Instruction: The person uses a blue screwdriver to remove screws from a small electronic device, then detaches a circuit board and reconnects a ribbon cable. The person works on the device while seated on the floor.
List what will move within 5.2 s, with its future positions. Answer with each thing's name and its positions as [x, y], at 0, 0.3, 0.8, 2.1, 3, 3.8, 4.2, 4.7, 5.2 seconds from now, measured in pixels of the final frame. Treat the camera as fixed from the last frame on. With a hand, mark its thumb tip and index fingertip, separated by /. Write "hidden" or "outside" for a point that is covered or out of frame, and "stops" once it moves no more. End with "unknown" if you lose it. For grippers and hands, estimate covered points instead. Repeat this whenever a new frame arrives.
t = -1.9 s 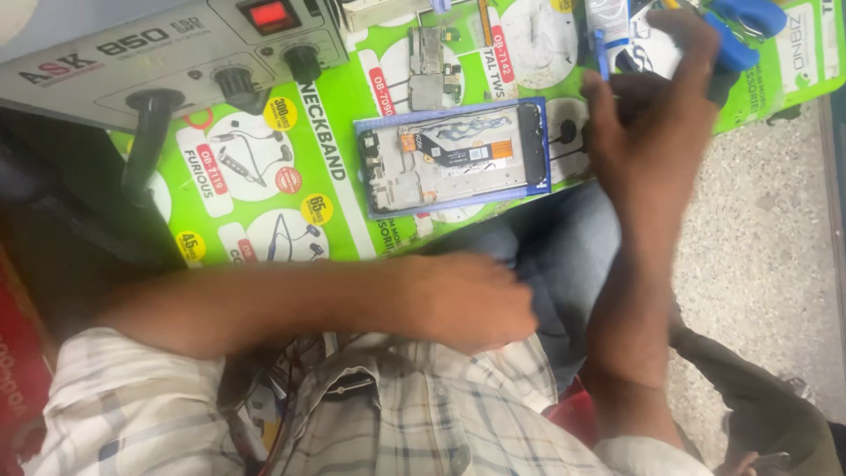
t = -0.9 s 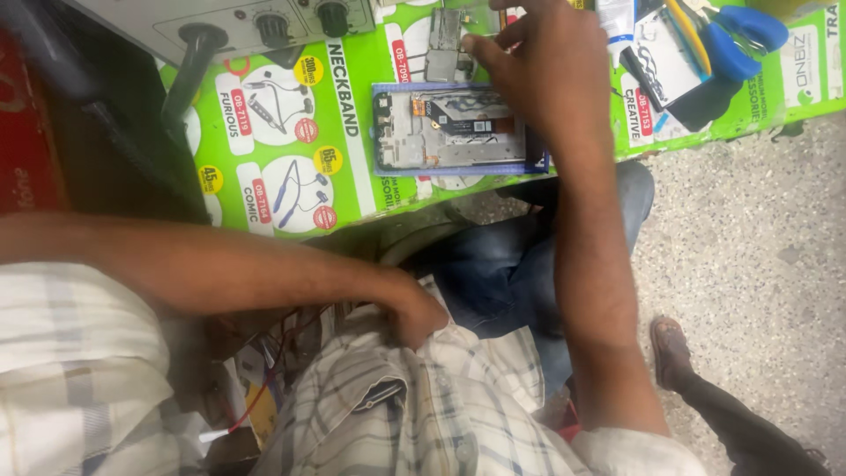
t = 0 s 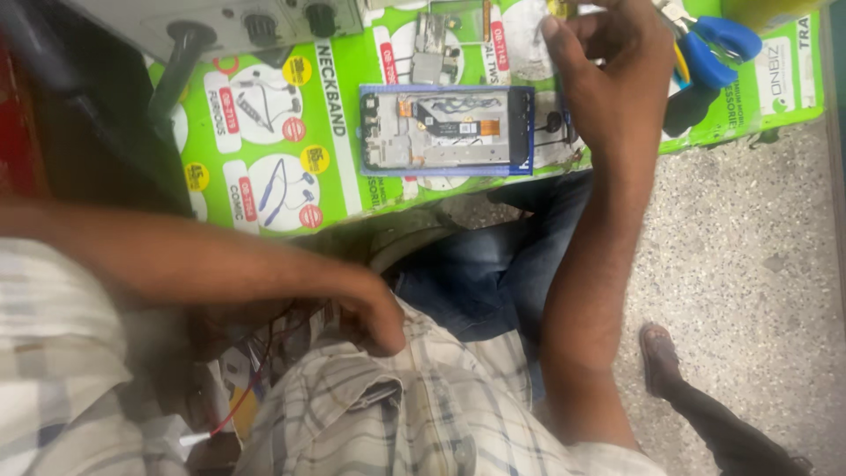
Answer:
green circuit board with metal shields: [432, 50] [432, 50] [438, 35] [367, 69] [384, 94] [390, 90] [395, 72] [407, 87] [407, 89]
opened smartphone frame with ribbon cable: [446, 130] [446, 130] [446, 130] [425, 93] [430, 86] [430, 85] [431, 76] [430, 69] [441, 82]
left hand: [375, 348]/[375, 347] [387, 358]/[389, 355] [472, 324]/[481, 315] [347, 65]/[337, 21] [367, 75]/[363, 62] [366, 65]/[362, 40] [359, 50]/[352, 28] [362, 83]/[365, 71] [378, 85]/[371, 78]
right hand: [552, 25]/[573, 16] [555, 43]/[575, 17] [413, 66]/[466, 4] [428, 50]/[380, 35] [452, 49]/[412, 48] [443, 46]/[434, 61] outside/[440, 54] outside/[445, 70] [414, 58]/[398, 26]

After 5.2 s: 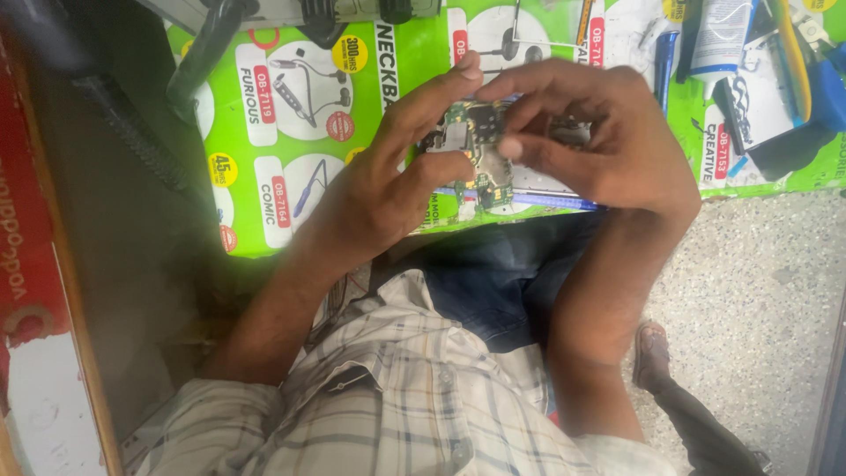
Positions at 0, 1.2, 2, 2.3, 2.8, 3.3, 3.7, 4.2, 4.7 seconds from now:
green circuit board with metal shields: [476, 152] [435, 117] [400, 120] [391, 121] [384, 128] [400, 145] [421, 151] [448, 160] [452, 163]
left hand: [456, 163]/[459, 169] [447, 162]/[400, 89] [416, 142]/[352, 106] [389, 156]/[306, 115] [380, 161]/[301, 120] [407, 165]/[358, 115] [349, 170]/[270, 140] [446, 197]/[407, 133] [452, 210]/[433, 118]
right hand: [510, 144]/[497, 101] [390, 414]/[389, 387] [368, 456]/[357, 421] [373, 456]/[355, 425] [355, 437]/[362, 415] [374, 458]/[354, 405] [394, 447]/[371, 414] [402, 430]/[398, 410] [703, 240]/[674, 233]

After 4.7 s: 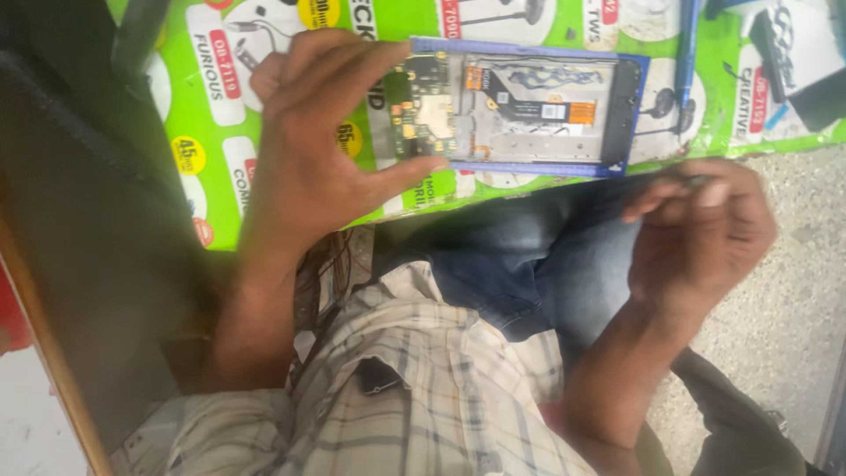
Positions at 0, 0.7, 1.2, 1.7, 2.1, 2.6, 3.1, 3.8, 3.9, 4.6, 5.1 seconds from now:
green circuit board with metal shields: [424, 108] [432, 110] [442, 105] [440, 104] [443, 109] [436, 114] [433, 119] [429, 118] [430, 121] [428, 125] [435, 121]
opened smartphone frame with ribbon cable: [522, 108] [522, 108] [510, 106] [509, 103] [511, 107] [507, 110] [502, 114] [495, 111] [494, 114] [494, 115] [503, 117]
small black camera module: [695, 182] [654, 54] outside stops
left hand: [430, 165]/[396, 53] [449, 174]/[422, 61] [440, 185]/[423, 46] [417, 176]/[410, 43] [420, 175]/[414, 44] [422, 181]/[412, 57] [438, 185]/[430, 55] [438, 187]/[433, 57] [438, 189]/[432, 60] [440, 189]/[435, 61] [449, 159]/[445, 92]
right hand: [716, 181]/[682, 177] [641, 10]/outside [517, 71]/[511, 41] [478, 121]/[481, 48] [450, 175]/[437, 52] [478, 115]/[458, 51] [515, 95]/[496, 80] [526, 41]/[483, 89] [513, 60]/[484, 94] [504, 33]/[471, 95] [529, 54]/[499, 70]

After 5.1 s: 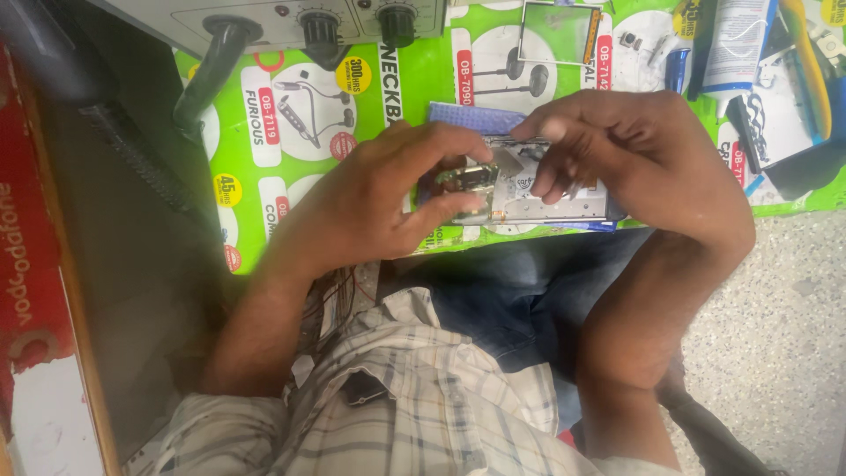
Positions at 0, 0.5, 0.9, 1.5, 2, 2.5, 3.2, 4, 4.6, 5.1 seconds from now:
green circuit board with metal shields: [465, 178] [433, 139] [431, 141] [434, 121] [521, 46] [555, 98] [560, 104] [571, 110] stops
opened smartphone frame with ribbon cable: [526, 181] [516, 183] [511, 184] [597, 168] stops
left hand: [476, 211]/[476, 156] [428, 135]/[417, 104] [431, 140]/[419, 106] [443, 116]/[449, 75] [534, 45]/[557, 20] [574, 96]/[600, 65] [573, 103]/[598, 65] [575, 112]/[605, 73] [577, 115]/[616, 64] [577, 117]/[609, 70]
right hand: [549, 128]/[521, 136] [502, 157]/[495, 124] [502, 157]/[484, 134] [554, 105]/[558, 100] [572, 91]/[607, 56] [601, 98]/[661, 74] [597, 103]/[663, 77] [594, 112]/[650, 83] [596, 113]/[652, 81] [597, 112]/[661, 72]

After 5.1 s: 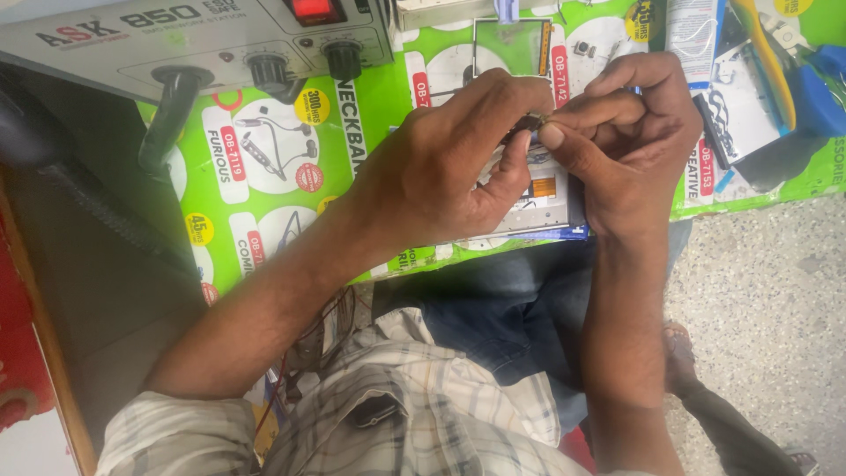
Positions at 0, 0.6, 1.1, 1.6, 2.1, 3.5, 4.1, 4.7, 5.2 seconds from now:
left hand: [521, 143]/[538, 99] [521, 144]/[538, 102] [516, 145]/[544, 107] [515, 137]/[552, 98] [516, 128]/[529, 90] [525, 147]/[547, 105] [526, 146]/[550, 99] [522, 153]/[546, 109] [527, 183]/[567, 117]
right hand: [551, 127]/[608, 81] [550, 131]/[606, 82] [547, 134]/[590, 105] [554, 127]/[566, 105] [565, 122]/[568, 117] [554, 127]/[654, 72] [553, 132]/[658, 47] [553, 134]/[650, 57] [552, 145]/[559, 133]

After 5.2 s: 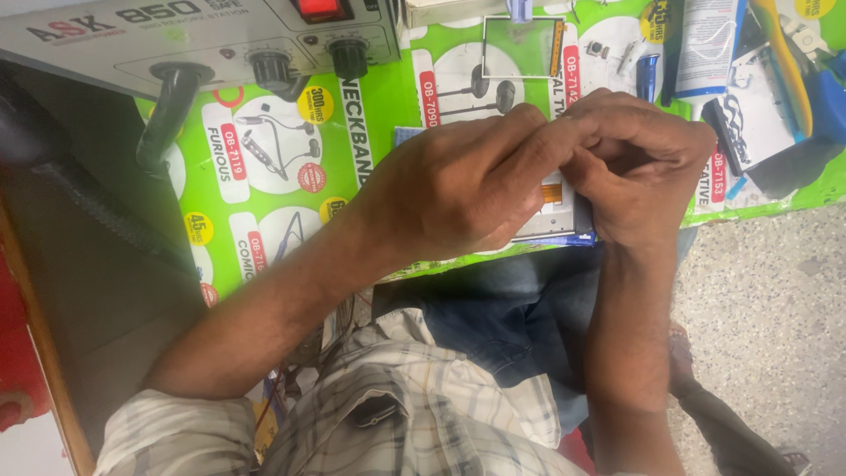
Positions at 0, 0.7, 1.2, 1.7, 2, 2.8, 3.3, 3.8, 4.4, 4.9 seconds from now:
green circuit board with metal shields: hidden hidden hidden [439, 153] [416, 197] [399, 179] [395, 186] [396, 203] [413, 226] [422, 232]
opened smartphone frame with ribbon cable: [551, 209] [551, 209] [551, 209] [551, 209] [551, 209] [448, 225] [452, 220] [437, 229] [453, 234] [454, 235]
left hand: [535, 186]/[582, 121] [526, 176]/[575, 118] [523, 160]/[561, 125] [451, 145]/[449, 113] [422, 183]/[422, 150] [408, 156]/[412, 122] [398, 246]/[412, 129] [408, 259]/[410, 152] [437, 272]/[408, 175] [453, 276]/[414, 187]
right hand: [561, 147]/[569, 134] [558, 147]/[569, 126] [572, 140]/[581, 112] [567, 114]/[564, 106] [552, 117]/[551, 104] [434, 220]/[436, 174] [438, 218]/[439, 180] [478, 211]/[486, 191] [559, 180]/[520, 199] [557, 179]/[520, 196]

